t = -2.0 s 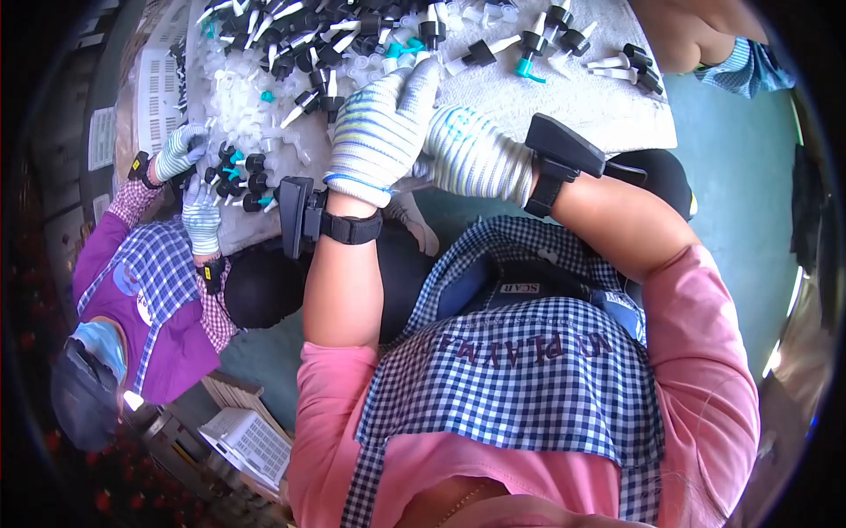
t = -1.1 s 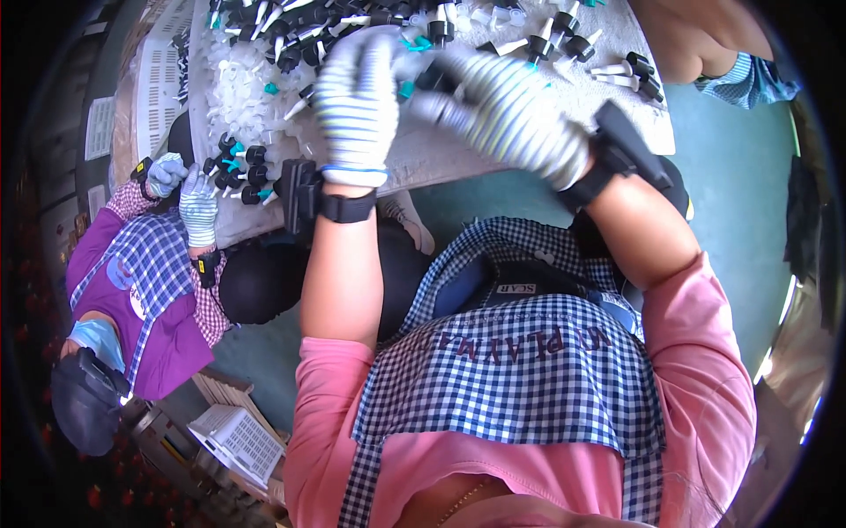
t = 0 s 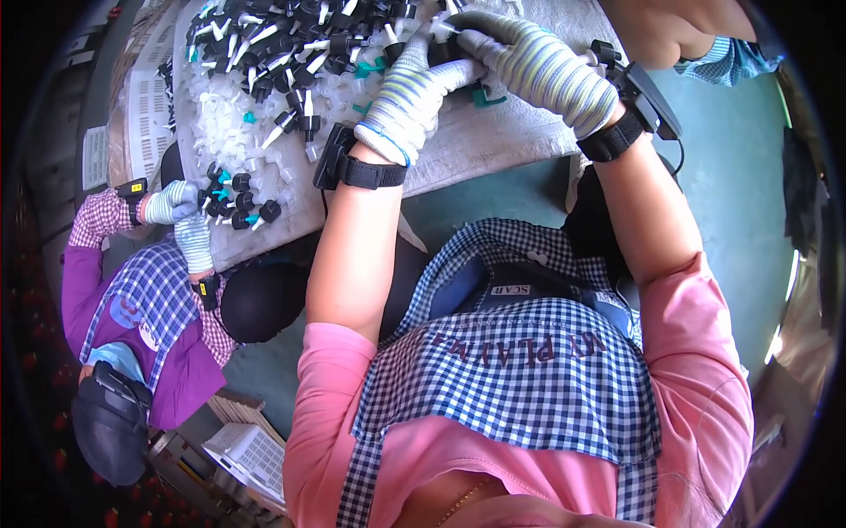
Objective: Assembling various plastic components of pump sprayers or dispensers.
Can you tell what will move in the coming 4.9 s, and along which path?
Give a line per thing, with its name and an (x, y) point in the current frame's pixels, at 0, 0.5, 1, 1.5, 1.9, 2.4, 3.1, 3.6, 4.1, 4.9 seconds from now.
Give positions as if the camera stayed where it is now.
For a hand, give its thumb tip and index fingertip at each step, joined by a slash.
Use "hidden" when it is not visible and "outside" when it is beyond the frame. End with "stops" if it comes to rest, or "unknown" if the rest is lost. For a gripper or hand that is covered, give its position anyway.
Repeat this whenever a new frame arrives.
bunch of black pump heads: (449, 53) (431, 46) (408, 52) (371, 59) (355, 61) (261, 115) (278, 443) (418, 470) hidden hidden
left hand: (484, 72)/(453, 25) (458, 54)/(427, 10) (430, 43)/(408, 26) (402, 48)/(367, 24) (371, 67)/(340, 42) (268, 156)/(284, 108) (275, 445)/(263, 433) (407, 466)/(407, 466) (270, 353)/(250, 345) (498, 291)/(489, 284)
right hand: (460, 38)/(452, 26) (455, 31)/(437, 29) (433, 56)/(405, 52) (404, 96)/(394, 34) (382, 136)/(394, 43) (378, 234)/(352, 169) (422, 127)/(416, 109) (422, 106)/(411, 94) (430, 109)/(417, 95) (466, 188)/(447, 161)

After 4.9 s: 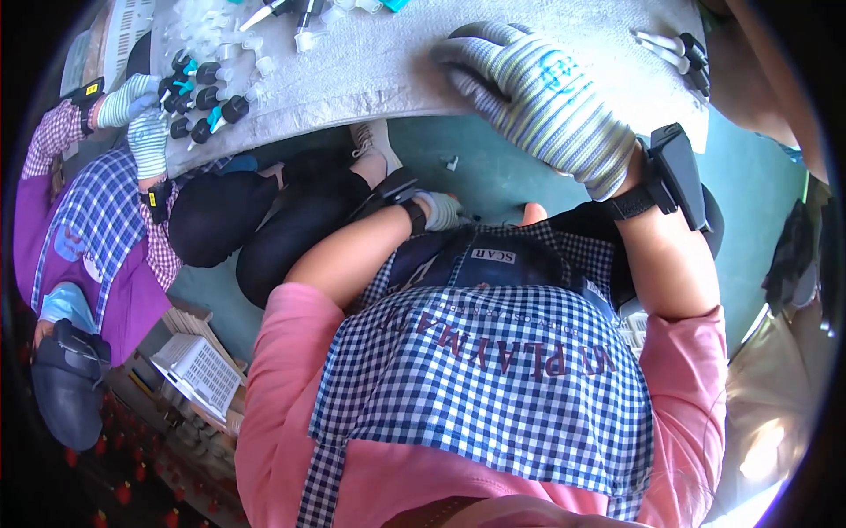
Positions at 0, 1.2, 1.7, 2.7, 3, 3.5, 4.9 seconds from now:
black pump head with white stem: hidden hidden hidden outside outside (465, 4) (417, 3)
left hand: (472, 227)/(465, 219) (469, 235)/(466, 226) (400, 189)/(400, 176) outside outside outside outside
right hand: (461, 78)/(447, 49) (450, 147)/(438, 118) (408, 89)/(405, 73) outside (490, 1)/outside (497, 11)/outside (438, 24)/(442, 16)

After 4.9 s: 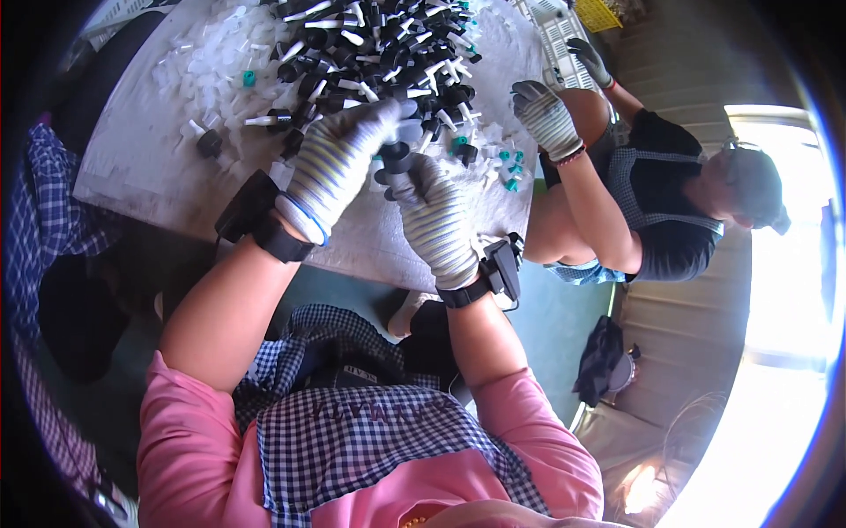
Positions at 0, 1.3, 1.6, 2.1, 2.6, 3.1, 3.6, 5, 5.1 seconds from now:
black pump head with white stem: (395, 156) hidden hidden (417, 196) hidden hidden hidden hidden hidden
black pump head with white stem: hidden hidden hidden hidden (359, 148) (397, 188) (390, 183) (379, 214) hidden
teal plastic nozzle cap: (354, 180) (354, 180) (354, 180) (354, 180) (356, 179) (358, 178) hidden (392, 180) (394, 188)
left hand: (384, 103)/(405, 109) (424, 215)/(404, 212) (422, 217)/(407, 211) (346, 132)/(330, 113) (359, 160)/(363, 125) (356, 186)/(359, 151) (356, 186)/(356, 162) (402, 198)/(399, 175) (400, 207)/(398, 178)
right hand: (389, 174)/(389, 168) (367, 247)/(360, 219) (365, 243)/(357, 218) (406, 211)/(416, 176) (429, 195)/(445, 160) (419, 187)/(411, 186) (414, 184)/(407, 180) (371, 226)/(369, 210) (360, 226)/(362, 205)

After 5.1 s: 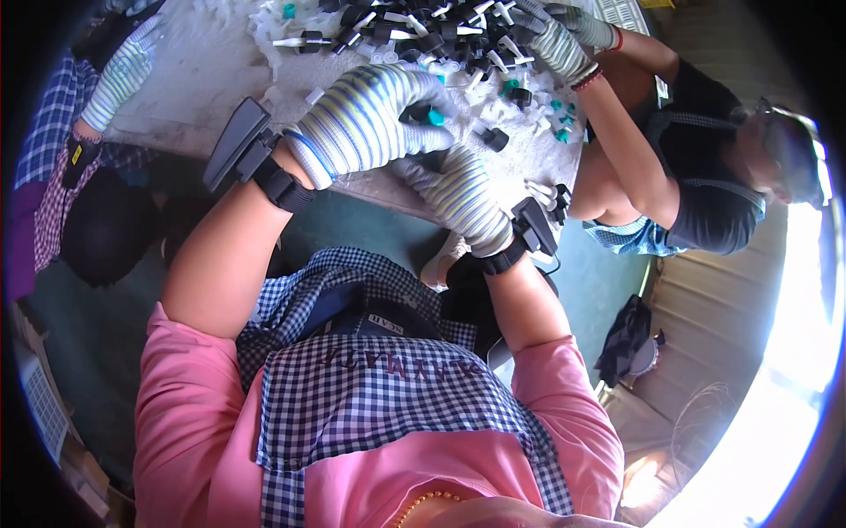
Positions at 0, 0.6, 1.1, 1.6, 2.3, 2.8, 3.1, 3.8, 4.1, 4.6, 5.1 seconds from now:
black pump head with white stem: hidden hidden hidden hidden (481, 127) (498, 123) hidden hidden hidden hidden hidden
teal plastic nozzle cap: (435, 117) hidden hidden hidden (470, 111) (489, 113) hidden hidden hidden hidden hidden
left hand: (441, 138)/(440, 109) (475, 134)/(446, 122) (447, 152)/(435, 144) (448, 148)/(438, 135) (414, 29)/(421, 28) (395, 13)/(406, 6) (444, 59)/(456, 47) (467, 56)/(462, 35) (493, 91)/(487, 79) (427, 110)/(420, 99) (429, 101)/(424, 98)
right hand: (395, 158)/(398, 138) (389, 191)/(383, 157) (401, 201)/(404, 159) (392, 190)/(394, 154) (468, 135)/(480, 107) (483, 126)/(496, 97) (466, 112)/(472, 89) (479, 101)/(497, 66) (495, 102)/(498, 82) (493, 100)/(504, 73) (474, 113)/(486, 82)

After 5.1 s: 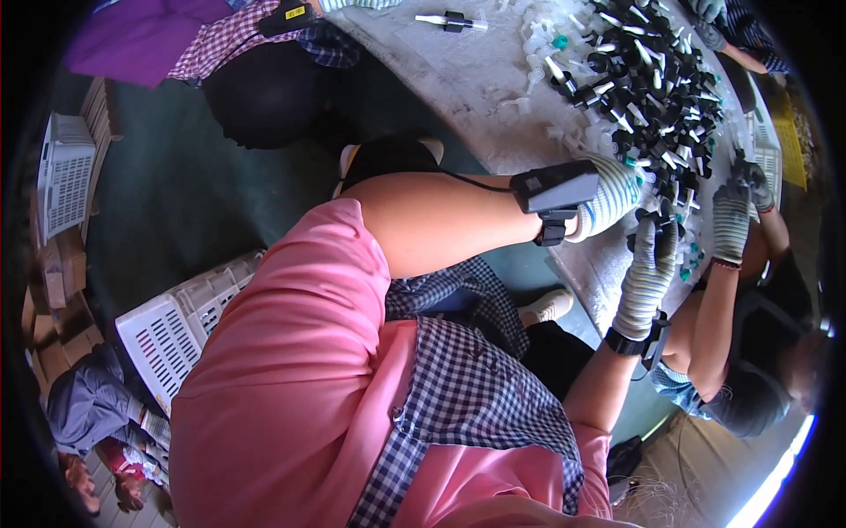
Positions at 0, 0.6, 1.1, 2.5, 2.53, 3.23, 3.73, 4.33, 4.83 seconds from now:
black pump head with white stem: (657, 216) (657, 221) (660, 225) (637, 209) (638, 208) (638, 215) (607, 228) hidden hidden
left hand: (617, 190)/(612, 184) (636, 215)/(649, 207) (641, 212)/(656, 204) (658, 187)/(660, 183) (658, 187)/(660, 183) (654, 198)/(657, 190) (683, 184)/(659, 182) (632, 232)/(614, 216) (638, 236)/(617, 220)
right hand: (645, 224)/(663, 203) (656, 229)/(657, 209) (662, 231)/(668, 209) (624, 224)/(633, 198) (624, 224)/(633, 199) (626, 227)/(635, 200) (585, 224)/(609, 203) (553, 248)/(575, 222) (558, 254)/(574, 233)

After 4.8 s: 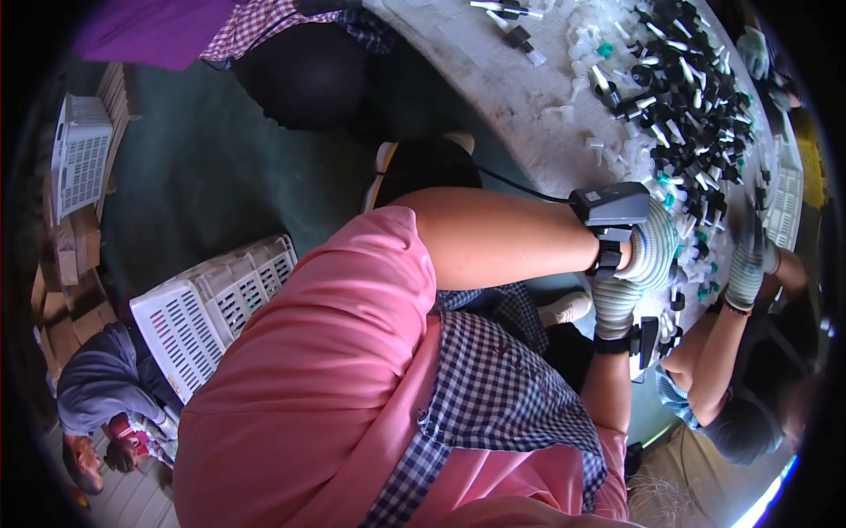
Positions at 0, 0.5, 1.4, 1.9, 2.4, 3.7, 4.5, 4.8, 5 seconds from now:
black pump head with white stem: hidden hidden hidden hidden hidden (655, 226) (670, 235) (664, 238) (659, 234)
left hand: (663, 251)/(644, 233) (680, 256)/(652, 235) (672, 109)/(678, 104) (650, 136)/(669, 108) (659, 194)/(698, 187) (633, 207)/(650, 194) (653, 222)/(672, 202) (651, 229)/(664, 212) (645, 228)/(661, 210)
right hand: (582, 258)/(599, 239) (593, 252)/(617, 225) (663, 267)/(678, 259) (665, 255)/(673, 245) (668, 253)/(689, 236) (668, 251)/(672, 245) (673, 263)/(677, 253) (665, 262)/(667, 252) (663, 258)/(663, 248)

